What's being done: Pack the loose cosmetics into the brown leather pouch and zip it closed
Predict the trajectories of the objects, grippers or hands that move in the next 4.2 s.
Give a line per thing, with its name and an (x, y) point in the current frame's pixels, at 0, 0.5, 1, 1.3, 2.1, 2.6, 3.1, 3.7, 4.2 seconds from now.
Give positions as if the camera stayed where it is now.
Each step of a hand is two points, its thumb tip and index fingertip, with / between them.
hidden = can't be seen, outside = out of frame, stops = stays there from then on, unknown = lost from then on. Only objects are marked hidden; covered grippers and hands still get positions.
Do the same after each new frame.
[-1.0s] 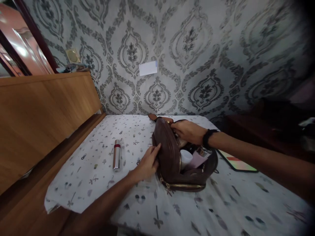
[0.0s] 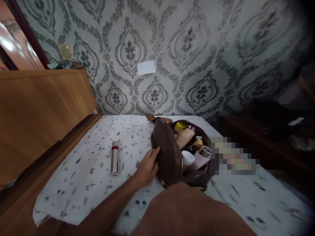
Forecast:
pale pink bottle with silver cap: (201, 158) (201, 158) (201, 158) (201, 158) (191, 156) (189, 156) stops

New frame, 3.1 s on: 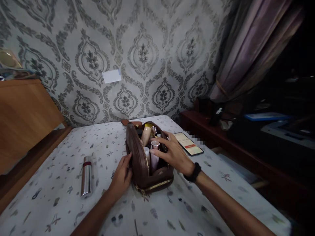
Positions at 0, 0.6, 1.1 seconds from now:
right hand: (150, 149)/(151, 141) (146, 151)/(147, 144) (163, 123)/(158, 123)

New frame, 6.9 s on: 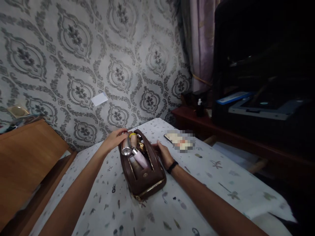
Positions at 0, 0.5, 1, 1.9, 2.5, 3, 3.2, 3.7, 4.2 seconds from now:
silver bottle with red band: (125, 144) (129, 146) (128, 146) (130, 149) (129, 146) (129, 146) (129, 146) (131, 145) (132, 145)
left hand: (128, 134)/(128, 131) (133, 138)/(132, 140) (131, 139)/(131, 139) (134, 154)/(133, 147) (116, 140)/(116, 136) (124, 139)/(122, 135) (125, 140)/(123, 135) (129, 137)/(126, 137) (131, 138)/(128, 139)
right hand: (157, 140)/(150, 147) (157, 140)/(150, 147) (157, 139)/(150, 147) (156, 140)/(150, 147) (153, 140)/(148, 143) (136, 129)/(135, 129) (137, 130)/(134, 129) (139, 132)/(136, 129) (140, 132)/(137, 129)

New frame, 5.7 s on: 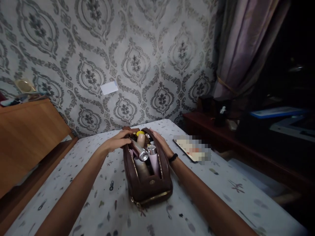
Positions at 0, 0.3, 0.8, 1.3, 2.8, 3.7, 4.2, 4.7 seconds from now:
silver bottle with red band: (139, 150) (139, 149) (141, 158) (142, 150) (152, 145) (140, 149) (135, 159) (140, 157)
left hand: (131, 141)/(134, 134) (135, 151)/(142, 149) (139, 163)/(147, 162) (139, 159)/(146, 157) (138, 136)/(142, 135) (134, 134)/(136, 134) stops
right hand: (152, 132)/(146, 129) (153, 135)/(148, 134) (155, 127)/(149, 130) (144, 138)/(137, 137) (148, 135)/(148, 131) (138, 141)/(144, 143) (137, 147)/(138, 144) (149, 130)/(146, 129)

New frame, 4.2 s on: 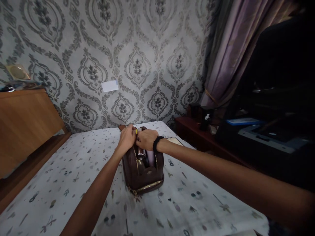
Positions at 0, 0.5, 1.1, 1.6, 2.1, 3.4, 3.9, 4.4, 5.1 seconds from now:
left hand: (132, 131)/(136, 131) (132, 131)/(137, 130) (134, 131)/(139, 132) (134, 131)/(138, 130) (126, 126)/(128, 128) (130, 126)/(130, 123) (131, 124)/(131, 123) (131, 123)/(130, 121) (134, 128)/(134, 125)
right hand: (137, 141)/(137, 139) (148, 127)/(145, 127) (144, 132)/(138, 134) (141, 127)/(137, 127) (136, 122)/(136, 127) (135, 122)/(137, 122) (135, 120)/(137, 119) (135, 121)/(138, 120) (137, 125)/(139, 125)

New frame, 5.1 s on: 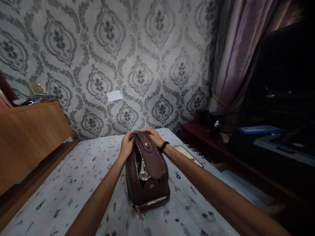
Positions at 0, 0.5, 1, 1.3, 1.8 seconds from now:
left hand: (136, 137)/(137, 134) (137, 146)/(137, 138) (145, 173)/(140, 151) (146, 172)/(141, 150) (151, 185)/(142, 159)
right hand: (140, 134)/(142, 134) (145, 144)/(143, 139) (150, 150)/(145, 142) (151, 149)/(146, 141) (157, 152)/(148, 145)

